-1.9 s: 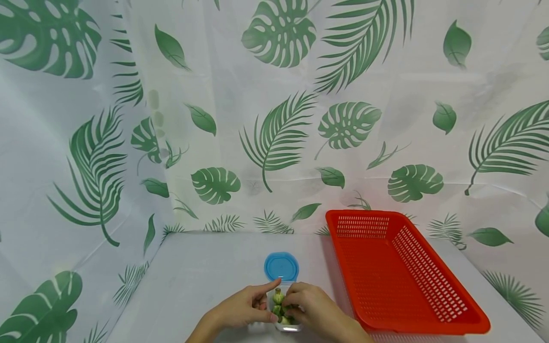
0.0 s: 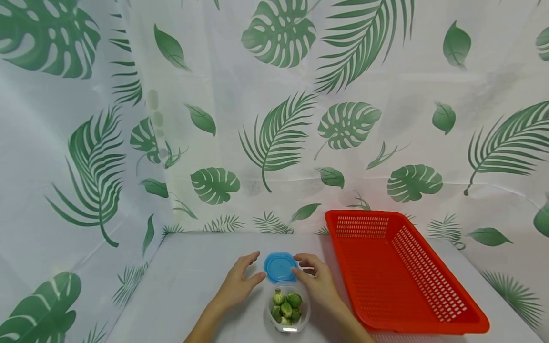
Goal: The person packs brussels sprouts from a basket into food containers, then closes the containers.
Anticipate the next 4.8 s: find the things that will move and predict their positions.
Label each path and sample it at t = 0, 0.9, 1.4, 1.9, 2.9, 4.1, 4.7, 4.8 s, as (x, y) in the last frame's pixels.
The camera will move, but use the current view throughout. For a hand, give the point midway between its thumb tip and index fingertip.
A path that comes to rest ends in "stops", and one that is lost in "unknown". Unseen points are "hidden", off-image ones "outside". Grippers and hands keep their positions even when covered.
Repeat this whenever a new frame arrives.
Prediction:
blue plastic container lid: (280, 267) (281, 267) (281, 270) (280, 270) (282, 265) (283, 252) stops
left hand: (272, 260) (276, 266) (277, 270) (277, 269) (279, 263) (279, 252) stops
right hand: (302, 261) (301, 264) (300, 271) (301, 269) (303, 263) (308, 251) stops

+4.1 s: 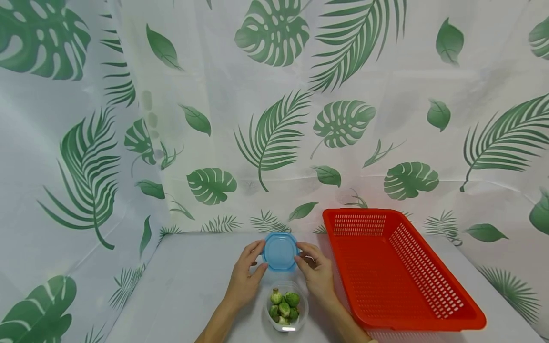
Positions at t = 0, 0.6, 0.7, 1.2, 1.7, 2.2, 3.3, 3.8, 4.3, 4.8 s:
blue plastic container lid: (280, 252) (279, 253) (278, 256) (276, 264) (277, 273) (282, 285) (286, 300) stops
left hand: (276, 251) (274, 251) (274, 253) (272, 259) (272, 269) (277, 279) (282, 292) (282, 293) stops
right hand: (305, 250) (303, 251) (303, 253) (299, 262) (301, 271) (308, 281) (308, 292) stops

